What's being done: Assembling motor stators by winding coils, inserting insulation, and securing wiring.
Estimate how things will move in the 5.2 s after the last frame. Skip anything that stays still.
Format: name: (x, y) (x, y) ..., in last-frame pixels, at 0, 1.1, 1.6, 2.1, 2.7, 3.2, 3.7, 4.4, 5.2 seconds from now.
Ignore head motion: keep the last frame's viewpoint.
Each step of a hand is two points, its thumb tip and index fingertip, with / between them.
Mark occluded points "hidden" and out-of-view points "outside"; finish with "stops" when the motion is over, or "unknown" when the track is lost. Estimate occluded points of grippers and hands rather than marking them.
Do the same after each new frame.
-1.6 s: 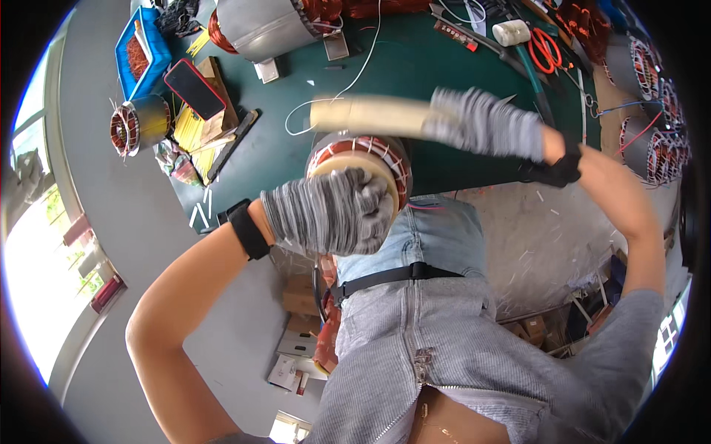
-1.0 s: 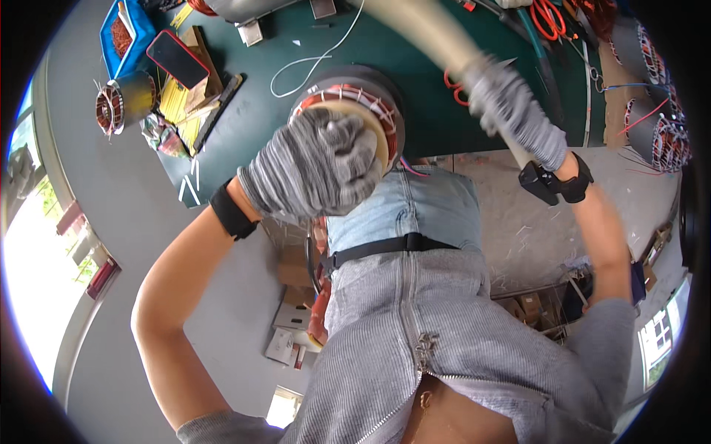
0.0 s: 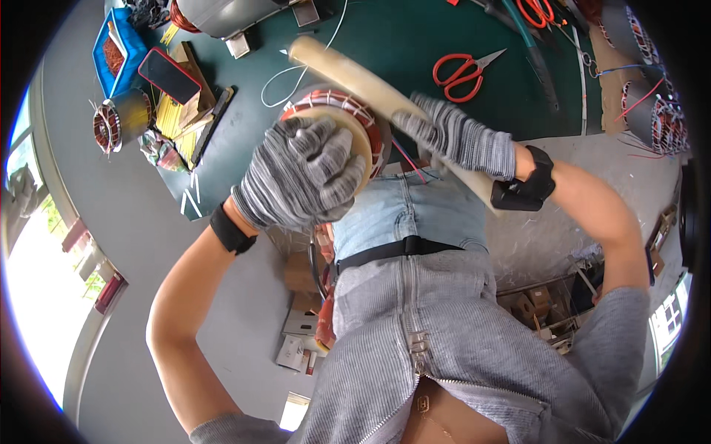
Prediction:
laced copper-wound stator: (337, 131) (324, 123) (327, 132) (325, 131) (321, 135) (329, 126) (325, 130) (336, 132) (331, 134)
long pale flat stick: (391, 105) (456, 70) (393, 102) (387, 131) (394, 114) (376, 85) (435, 100) (405, 148) (423, 156)
cream stepped shaping plug: (331, 142) (314, 143) (315, 150) (314, 149) (311, 154) (319, 143) (310, 153) (330, 155) (320, 160)
left hand: (341, 193)/(354, 167) (338, 159)/(329, 127) (331, 194)/(340, 168) (327, 184)/(334, 146) (333, 176)/(327, 144) (331, 182)/(339, 159) (317, 189)/(333, 160) (341, 168)/(333, 136) (343, 194)/(343, 156)
right hand: (427, 114)/(405, 98) (445, 113)/(434, 116) (417, 122)/(418, 118) (416, 151)/(409, 139) (410, 130)/(421, 122) (396, 108)/(409, 104) (434, 141)/(435, 134) (398, 181)/(396, 173) (409, 184)/(413, 185)

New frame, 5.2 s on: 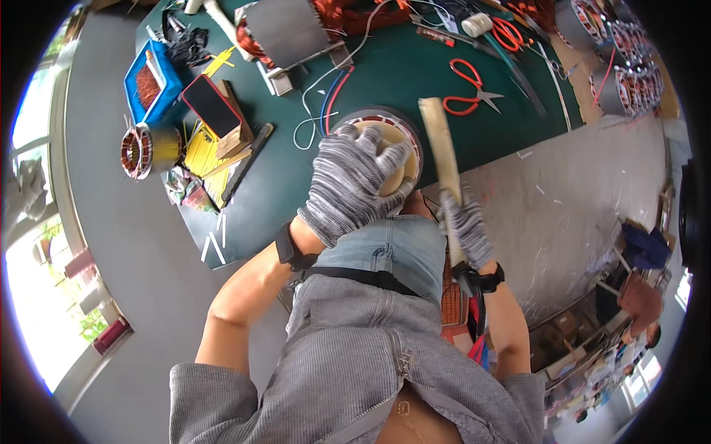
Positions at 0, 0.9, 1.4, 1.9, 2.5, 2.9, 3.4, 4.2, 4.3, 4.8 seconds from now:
laced copper-wound stator: (375, 147) (367, 158) (367, 158) (366, 156) (368, 152) (369, 151) (372, 149) (381, 152) (383, 152) (385, 147)
long pale flat stick: (447, 172) (433, 67) (441, 68) stops
cream stepped shaping plug: (378, 155) (239, 203) (230, 208) stops
red-handled scissors: (472, 92) (472, 92) (472, 92) (460, 84) (463, 72) (463, 75) (465, 76) (463, 76) (463, 75) (465, 69)
white lacing string: (328, 80) (328, 80) (379, 51) (374, 56) stops
left hand: (397, 187)/(399, 147) (240, 208)/(225, 192) (300, 209)/(268, 192) (354, 188)/(311, 163) (379, 174)/(329, 167) (378, 173)/(326, 160) (394, 198)/(367, 174) (405, 215)/(397, 189) (406, 213)/(400, 188) (409, 196)/(407, 179)
right hand: (442, 193)/(442, 199) (371, 76)/(366, 62) outside (456, 123)/(443, 110) (471, 86)/(463, 81) (469, 87)/(465, 80) (471, 87)/(465, 83) (469, 86)/(464, 85) (470, 86)/(463, 85) (474, 84)/(467, 79)

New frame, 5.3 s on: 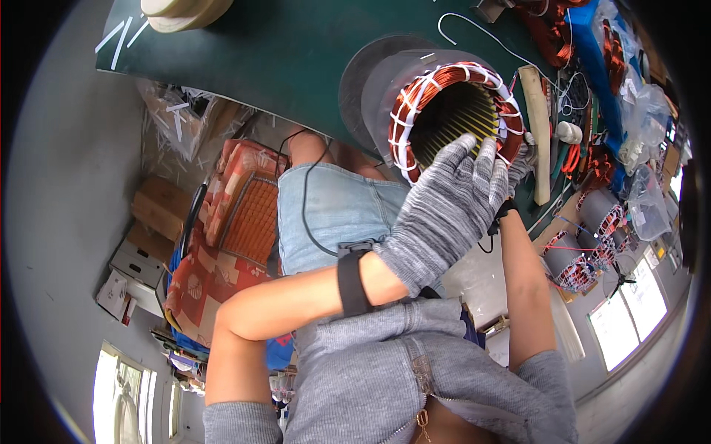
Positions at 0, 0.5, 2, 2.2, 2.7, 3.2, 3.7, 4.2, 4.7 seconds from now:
laced copper-wound stator: (447, 120) (439, 115) (436, 128) (436, 128) (432, 127) (433, 127) (433, 129) (429, 125) (431, 120)
left hand: (475, 195)/(489, 164) (471, 187)/(492, 166) (432, 202)/(448, 198) (429, 199)/(452, 193) (426, 202)/(450, 190) (430, 199)/(453, 184) (410, 203)/(428, 195) (409, 202)/(436, 181) (420, 198)/(439, 175)

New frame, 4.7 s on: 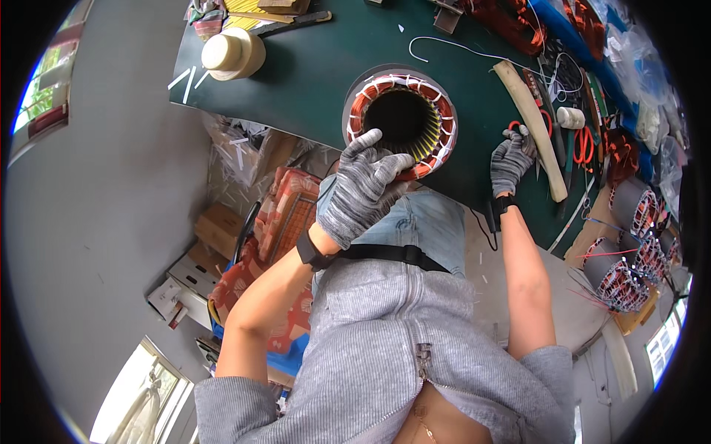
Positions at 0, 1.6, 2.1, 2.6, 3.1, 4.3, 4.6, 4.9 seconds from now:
laced copper-wound stator: (400, 122) (384, 117) (374, 113) (394, 116) (381, 89) (397, 118) (388, 110) (389, 102)
left hand: (404, 187)/(410, 162) (417, 116)/(410, 107) (403, 119)/(407, 113) (405, 173)/(396, 150) (416, 67)/(385, 77) (342, 71)/(347, 63) (360, 119)/(334, 69) (370, 94)/(351, 54)
right hand: (508, 142)/(508, 133) (471, 153)/(475, 142) (469, 151)/(473, 140) (471, 158)/(469, 153) (420, 138)/(420, 127) (394, 162)/(390, 141) (476, 146)/(468, 134) (476, 140)/(474, 130)

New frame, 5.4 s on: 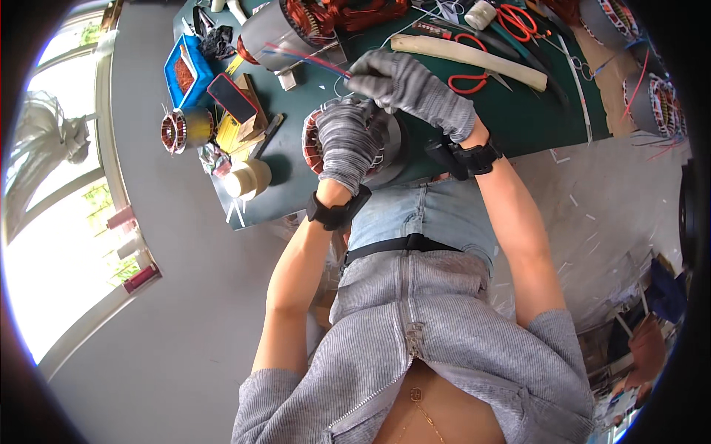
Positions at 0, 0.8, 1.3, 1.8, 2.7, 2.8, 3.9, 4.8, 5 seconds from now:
laced copper-wound stator: (350, 139) (347, 152) (351, 141) (351, 141) (349, 141) (349, 142) (375, 136) (358, 138) (352, 147)
left hand: (382, 126)/(368, 116) (282, 137)/(295, 138) (275, 147)/(257, 122) (325, 201)/(322, 187) (354, 183)/(327, 161) (356, 192)/(332, 169) (377, 191)/(329, 158) (299, 184)/(311, 174) (332, 163)/(331, 147)
right hand: (360, 88)/(357, 81) (310, 135)/(296, 123) (412, 71)/(396, 60) (433, 136)/(427, 125) (411, 127)/(408, 123) (414, 122)/(409, 118) (421, 95)/(429, 78) (423, 137)/(419, 133) (414, 145)/(403, 133)

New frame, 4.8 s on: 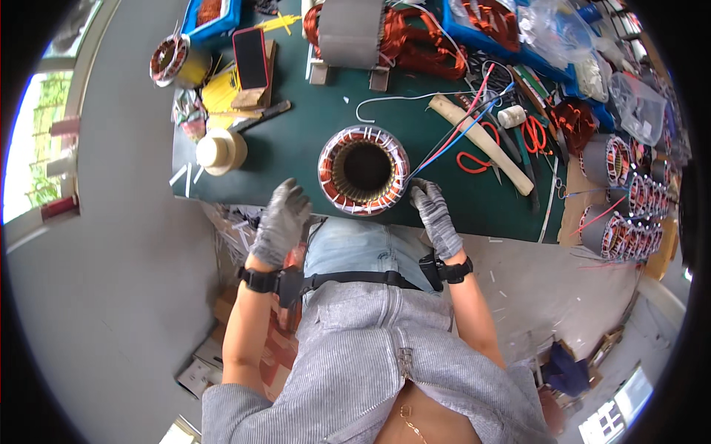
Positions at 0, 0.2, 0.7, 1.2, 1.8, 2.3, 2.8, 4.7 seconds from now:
laced copper-wound stator: (364, 170) (357, 176) (347, 175) (352, 174) (353, 175) (341, 174) stops
laced copper-wound stator: (605, 160) (605, 160) (605, 160) (605, 160) (605, 160) (605, 160) (605, 160) (548, 206)
left hand: (283, 188)/(293, 181) (322, 180)/(325, 163) unknown
right hand: (415, 192)/(411, 186) (397, 193)/(392, 178) (377, 177)/(374, 175) (384, 170)/(378, 170) (432, 183)/(429, 181) (535, 222)/(527, 226) (586, 206)/(583, 200) (574, 183)/(559, 179)

